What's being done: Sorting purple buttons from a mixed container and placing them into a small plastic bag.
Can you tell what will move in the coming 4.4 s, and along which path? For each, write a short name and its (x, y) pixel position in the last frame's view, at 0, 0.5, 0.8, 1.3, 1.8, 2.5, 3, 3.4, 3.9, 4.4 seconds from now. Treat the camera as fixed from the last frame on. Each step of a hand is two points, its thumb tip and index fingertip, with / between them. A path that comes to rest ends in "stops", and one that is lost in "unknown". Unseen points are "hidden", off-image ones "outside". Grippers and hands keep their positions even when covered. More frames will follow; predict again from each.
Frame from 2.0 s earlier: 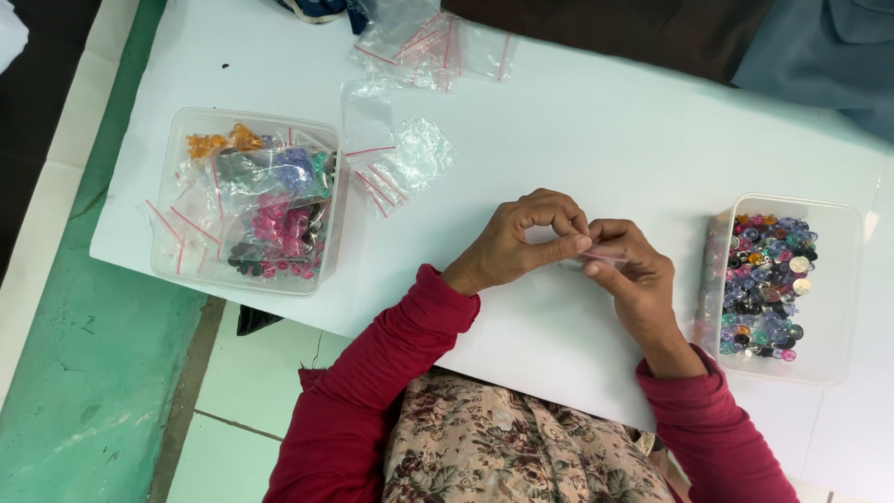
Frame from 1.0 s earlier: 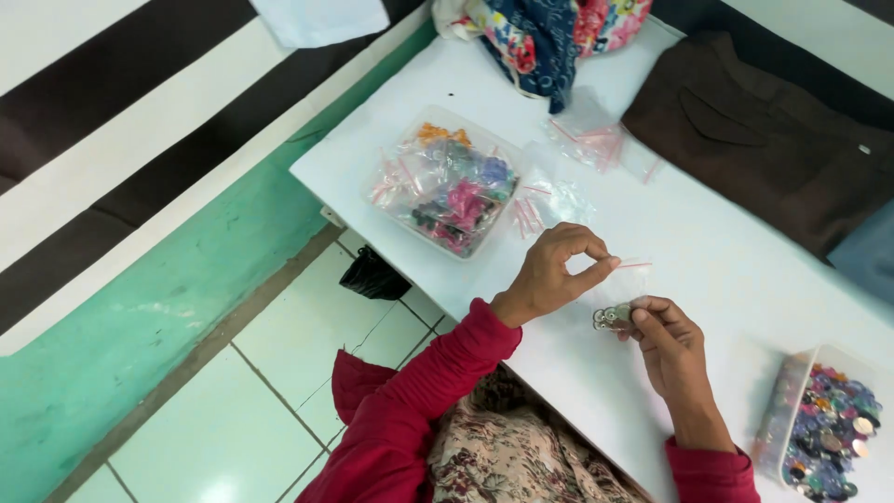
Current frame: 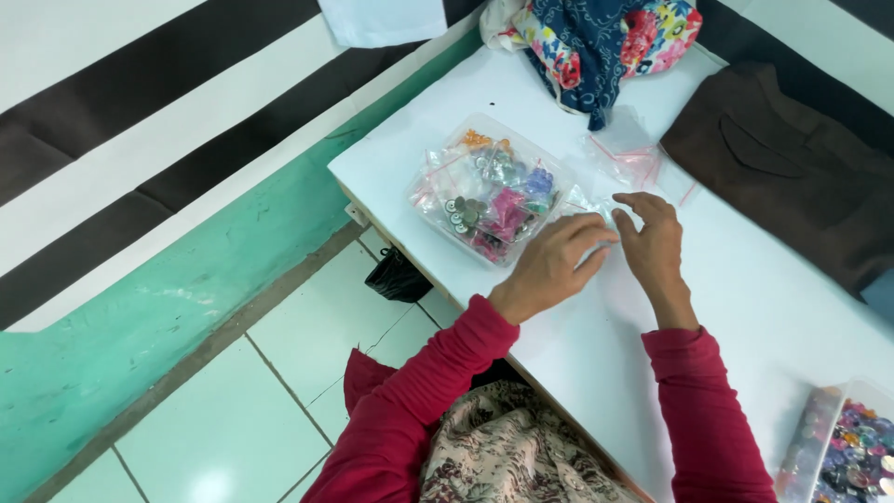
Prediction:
translucent purple button: hidden hidden hidden hidden hidden hidden hidden hidden (717, 397) (673, 217)
left hand: (611, 250)/(617, 235) (611, 278)/(619, 271) (651, 297)/(660, 295) (870, 474)/(890, 469) (827, 427)/(828, 428) (821, 455)/(829, 455) (840, 452)/(849, 453) (849, 449)/(867, 448) (746, 403)/(748, 392) (828, 441)/(836, 435)
right hand: (617, 214)/(614, 198) (650, 279)/(652, 263) (681, 346)/(681, 333) outside (845, 469)/(853, 449) (837, 488)/(840, 478) (861, 490)/(861, 478) (870, 479)/(874, 465) (754, 411)/(754, 404) (858, 458)/(859, 448)

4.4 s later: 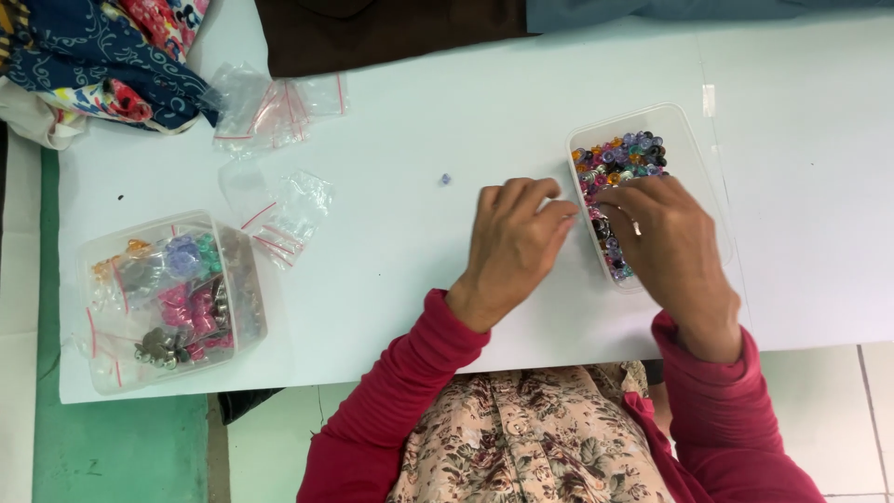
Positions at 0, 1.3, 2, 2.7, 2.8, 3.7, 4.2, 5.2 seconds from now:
translucent purple button: hidden hidden (472, 204) (462, 226) stops
translucent purple button: hidden hidden (491, 204) (450, 211) (455, 206) (474, 227) stops
left hand: (571, 223)/(571, 213) (624, 223)/(621, 224) (472, 211)/(465, 203) (362, 153)/(358, 129) (388, 169)/(387, 144) (614, 220)/(611, 229) (609, 219)/(606, 215) (515, 201)/(514, 189)
right hand: (608, 207)/(602, 198) (650, 203)/(644, 184) (495, 212)/(487, 196) (454, 215)/(448, 200) (459, 214)/(452, 199) (646, 234)/(637, 215) (635, 222)/(628, 206) (535, 199)/(528, 189)

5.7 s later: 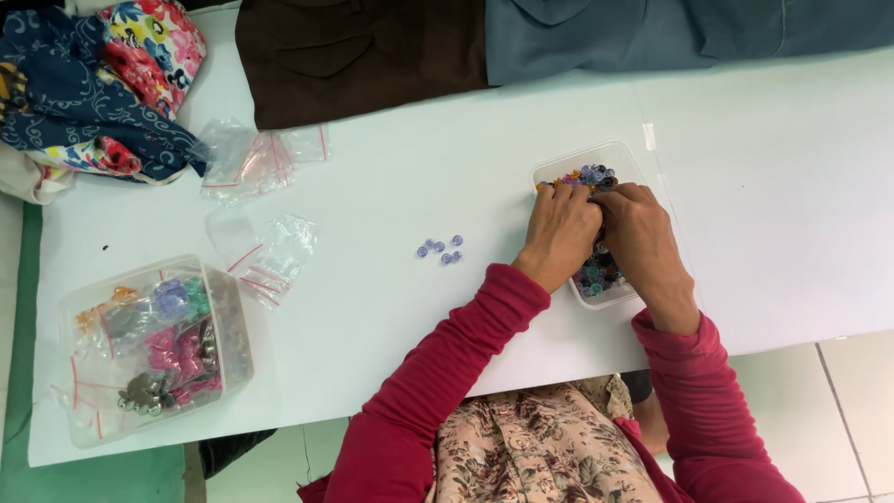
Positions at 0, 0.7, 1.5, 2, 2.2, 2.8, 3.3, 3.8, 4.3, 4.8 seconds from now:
left hand: (584, 221)/(580, 228) (559, 223)/(554, 207) (456, 243)/(452, 232) (584, 272)/(584, 278) (577, 265)/(579, 265) (575, 260)/(576, 261) (568, 244)/(566, 241) (441, 261)/(440, 250) (528, 221)/(526, 218) (563, 195)/(562, 201)
right hand: (606, 215)/(598, 205) (579, 207)/(566, 196) (479, 244)/(468, 237) (614, 277)/(617, 282) (614, 282)/(610, 277) (606, 269)/(598, 256) (592, 249)/(583, 235) (461, 253)/(451, 248) (548, 208)/(540, 199) (585, 203)/(576, 190)

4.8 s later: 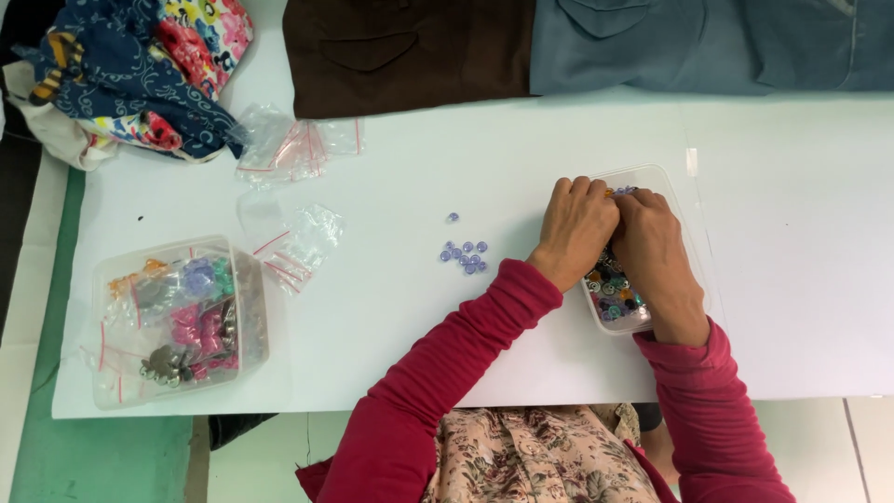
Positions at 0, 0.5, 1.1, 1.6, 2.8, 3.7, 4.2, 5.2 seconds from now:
small clear zip bag with red seal: (261, 221) (261, 221) (261, 221) (261, 221) (410, 269) (443, 247) (439, 254) (422, 253)
left hand: (599, 213)/(597, 219) (602, 194)/(612, 217) (448, 246)/(452, 235) (292, 297)/(291, 286) (388, 279)/(385, 275) (435, 248)/(427, 250) (458, 270)/(425, 214) (437, 271)/(411, 228)
right hand: (620, 224)/(612, 209) (648, 219)/(628, 212) (471, 244)/(462, 238) (316, 258)/(308, 248) (411, 270)/(397, 264) (437, 267)/(441, 265) (440, 274)/(442, 273) (447, 235)/(439, 228)

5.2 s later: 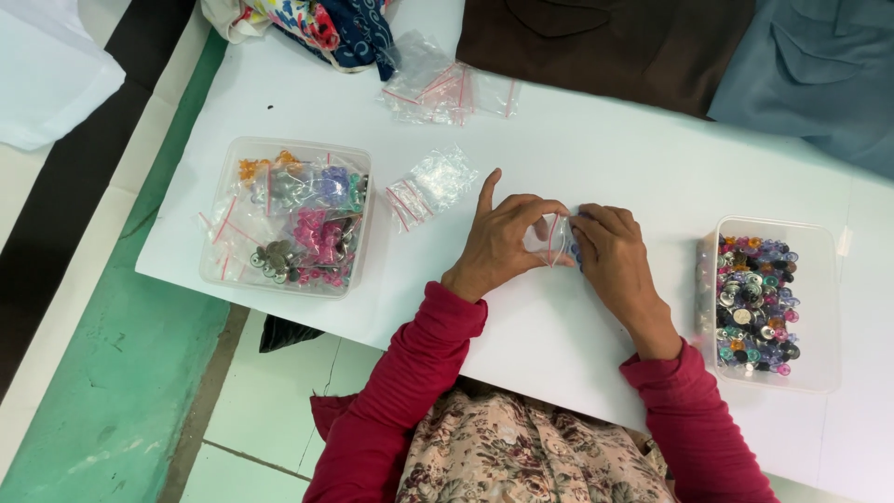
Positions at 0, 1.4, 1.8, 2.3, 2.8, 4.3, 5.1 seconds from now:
small clear zip bag with red seal: (550, 239) (541, 252) (544, 257) (516, 232) (543, 250) (518, 237) (520, 236)
left hand: (571, 262)/(566, 211) (575, 274)/(552, 238) (580, 278)/(557, 243) (559, 246)/(534, 213) (572, 262)/(552, 234) (562, 249)/(534, 218) (566, 246)/(541, 217)
right hand: (582, 230)/(575, 219) (566, 254)/(556, 245) (562, 257)/(552, 247) (563, 253)/(562, 240) (550, 255)/(544, 232) (576, 251)/(572, 240) (603, 277)/(597, 258)

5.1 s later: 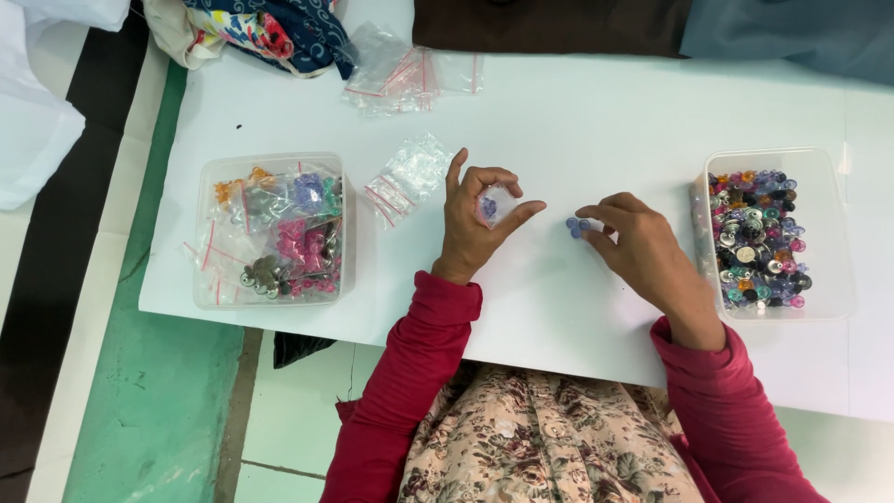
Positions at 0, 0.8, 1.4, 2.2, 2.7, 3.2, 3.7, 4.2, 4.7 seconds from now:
small clear zip bag with red seal: (494, 205) (526, 219) (534, 223) (547, 235) (568, 207) (573, 209) (586, 203) (585, 210) (586, 203)
left hand: (544, 208)/(514, 182) (568, 228)/(542, 199) (571, 236)/(547, 205) (563, 223)/(588, 210) (552, 211)/(550, 171) (562, 225)/(558, 211) (567, 236)/(560, 224) (574, 244)/(560, 237) (577, 236)/(560, 226)
right hand: (591, 234)/(582, 216) (586, 213)/(577, 200) (567, 224)/(562, 210) (554, 235)/(555, 225) (585, 210)/(587, 207) (579, 212)/(580, 209) (569, 216)/(569, 209) (567, 225)/(566, 221) (571, 214)/(572, 218)

